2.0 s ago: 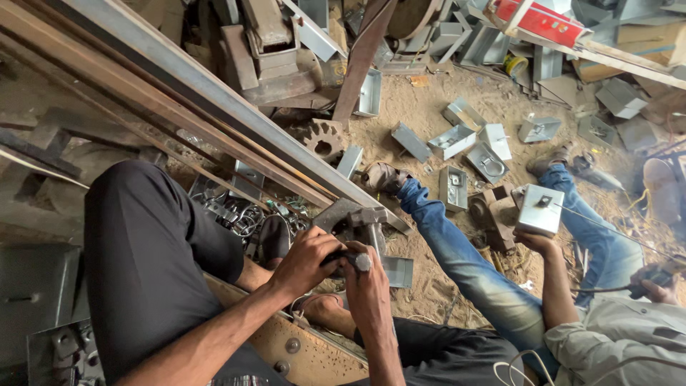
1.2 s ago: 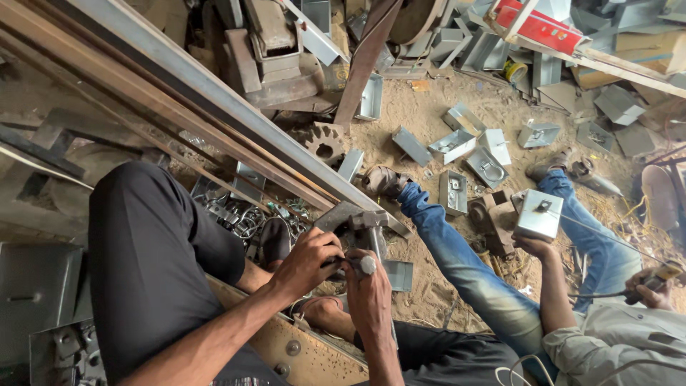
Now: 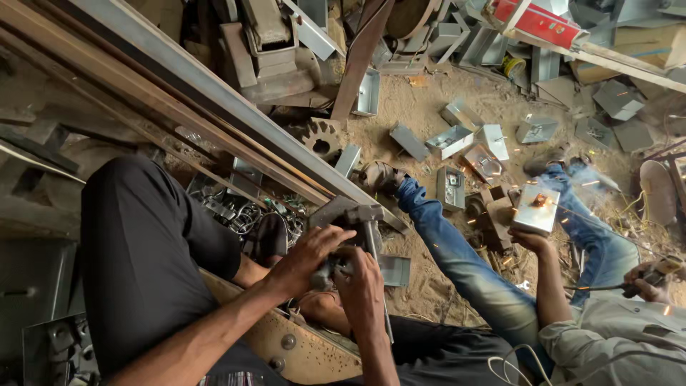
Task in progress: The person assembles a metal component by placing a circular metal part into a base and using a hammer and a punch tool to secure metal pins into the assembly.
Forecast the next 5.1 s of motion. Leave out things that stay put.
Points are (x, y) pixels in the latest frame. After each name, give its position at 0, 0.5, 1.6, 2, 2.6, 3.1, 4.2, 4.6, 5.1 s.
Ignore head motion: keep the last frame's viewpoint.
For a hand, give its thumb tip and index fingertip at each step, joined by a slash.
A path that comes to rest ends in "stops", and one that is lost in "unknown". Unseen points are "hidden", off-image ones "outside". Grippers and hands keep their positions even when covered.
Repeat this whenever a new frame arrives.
steel hammer: (371, 241) (371, 241) (367, 240) (413, 245) (398, 249) (379, 251) stops
steel punch: (325, 272) (334, 259) (324, 221) (314, 211) (320, 217) (315, 213) (322, 218) stops
left hand: (331, 277)/(352, 233) (335, 270)/(346, 249) (331, 236)/(329, 225) (324, 224)/(320, 215) (326, 229)/(323, 221) (322, 225)/(319, 214) (329, 231)/(325, 220) stops
right hand: (337, 272)/(339, 251) (344, 269)/(349, 252) (368, 253)/(381, 239) (398, 255)/(391, 251) (399, 252)/(381, 268) (380, 254)/(373, 281) (373, 254)/(370, 282) stops

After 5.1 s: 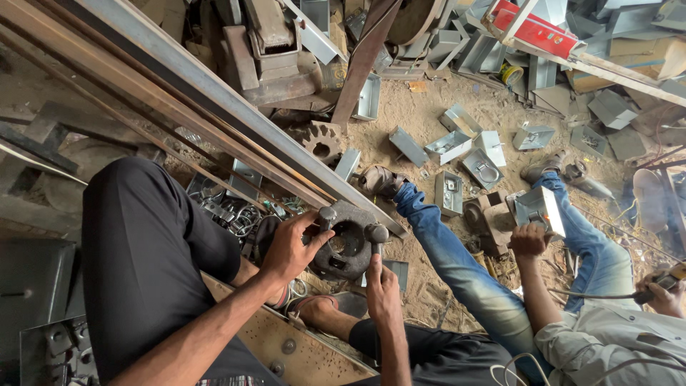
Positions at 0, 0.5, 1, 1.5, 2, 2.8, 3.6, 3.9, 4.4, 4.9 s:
steel hammer: (376, 254) (377, 255) (377, 255) (377, 255) (377, 255) (374, 259) (367, 263) (363, 264) (361, 272) (349, 273)
steel punch: (326, 220) (328, 221) (328, 221) (327, 221) (328, 221) hidden (321, 236) (317, 238) (322, 246) (327, 271)
left hand: (332, 233)/(331, 220) (334, 233)/(332, 221) (335, 233)/(333, 222) (334, 233)/(332, 221) (334, 235)/(332, 225) (329, 250)/(325, 232) (324, 250)/(325, 234) (323, 251)/(324, 235) (322, 259)/(320, 242) (321, 276)/(329, 253)
right hand: (377, 256)/(370, 287) (377, 256)/(372, 286) (378, 256)/(373, 286) (378, 256)/(372, 285) (378, 256)/(373, 287) (373, 263)/(368, 269) (367, 263)/(358, 291) (366, 263)/(357, 293) (360, 269)/(354, 300) (351, 275)/(347, 283)

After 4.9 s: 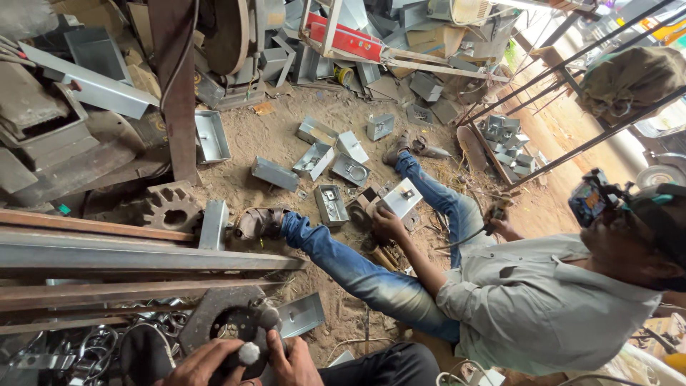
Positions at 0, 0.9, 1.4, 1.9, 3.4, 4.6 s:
steel hammer: (274, 337) (269, 326) (270, 327) (273, 322) (273, 317) (274, 315)
steel punch: (247, 355) (218, 334) (204, 330) (204, 322) (235, 321) (237, 322)
left hand: (242, 364)/(241, 335) (227, 350)/(224, 329) (215, 342)/(215, 323) (223, 336)/(218, 319) (248, 336)/(242, 320) (249, 337)/(245, 320)
right hand: (276, 340)/(278, 346) (266, 327)/(287, 353) (266, 328)/(283, 353) (270, 324)/(281, 346) (269, 320)/(284, 343) (271, 318)/(288, 342)

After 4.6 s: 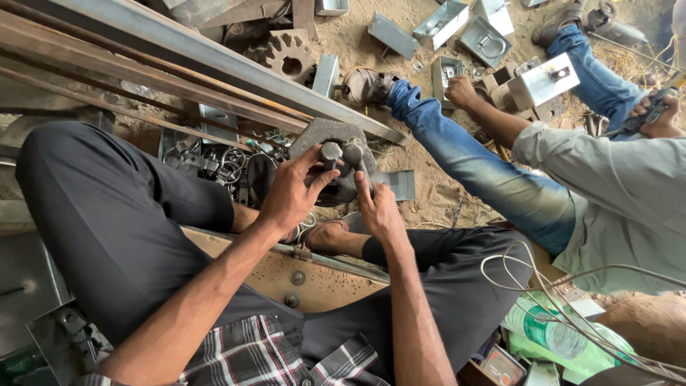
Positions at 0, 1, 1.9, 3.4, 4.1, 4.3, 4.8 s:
steel punch: (331, 157) (333, 160) (317, 178) (317, 169) (324, 176) (323, 167) (318, 146)
left hand: (339, 173)/(338, 158) (340, 176)/(336, 158) (320, 192)/(312, 161) (328, 184)/(328, 168) (332, 192)/(330, 171) (332, 182)/(330, 165) (332, 165)/(327, 144)

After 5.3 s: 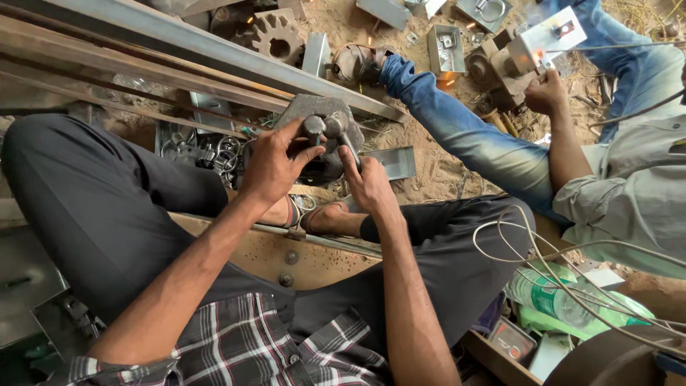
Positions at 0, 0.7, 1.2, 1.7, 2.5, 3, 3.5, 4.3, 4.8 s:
steel hammer: (346, 145) (387, 162) (357, 139) (365, 139) (362, 139) (335, 138) (338, 170) (355, 192) (404, 204)
steel punch: (314, 130) (322, 136) (325, 137) (323, 140) hidden hidden (317, 171) (323, 172) (323, 171)
left hand: (325, 151)/(320, 130) (323, 158)/(323, 135) (328, 162)/(328, 138) (329, 154)/(329, 140) (303, 150)/(304, 142) (308, 151)/(299, 144) (320, 182)/(319, 166) (329, 186)/(321, 166) (328, 185)/(324, 166)
right hand: (342, 149)/(355, 181) (386, 171)/(386, 191) (362, 166)/(365, 177) (357, 163)/(364, 168) (353, 156)/(359, 165) (328, 167)/(337, 167) (335, 196)/(339, 202) (345, 209)/(349, 212) (371, 207)/(374, 215)

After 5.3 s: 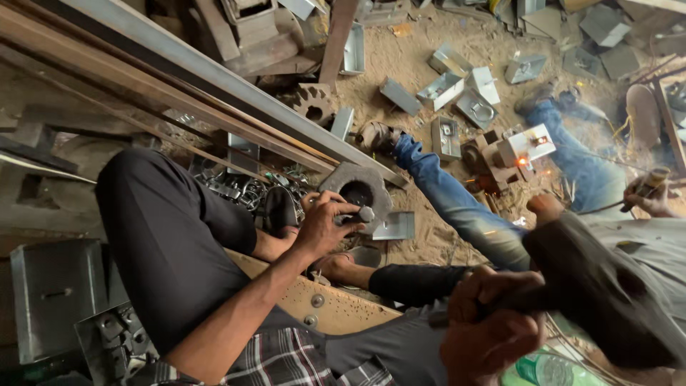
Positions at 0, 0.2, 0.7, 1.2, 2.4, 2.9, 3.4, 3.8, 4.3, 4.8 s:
steel hammer: (547, 298) (392, 236) (459, 267) (503, 276) (399, 249) (400, 249) (398, 252) stops
steel punch: (358, 216) (354, 216) (356, 218) (360, 219) (334, 197) (345, 291) (334, 323) hidden hidden hidden
small metal clip part: hidden hidden hidden hidden (352, 223) (352, 223) (352, 223) (352, 223) (348, 212) (370, 165)
left hand: (363, 231)/(358, 211) (366, 229)/(358, 210) (362, 232)/(357, 212) (362, 232)/(359, 213) (337, 190)/(332, 191) (342, 301)/(344, 287) (331, 321)/(330, 310) (346, 310)/(344, 305) (358, 220)/(355, 209) (373, 172)/(373, 162)
right hand: (501, 301)/(467, 295) (395, 258)/(389, 247) (437, 264)/(426, 259) (483, 296)/(458, 291) (407, 239)/(391, 252) (406, 237)/(390, 250) (405, 240)/(390, 255) stops

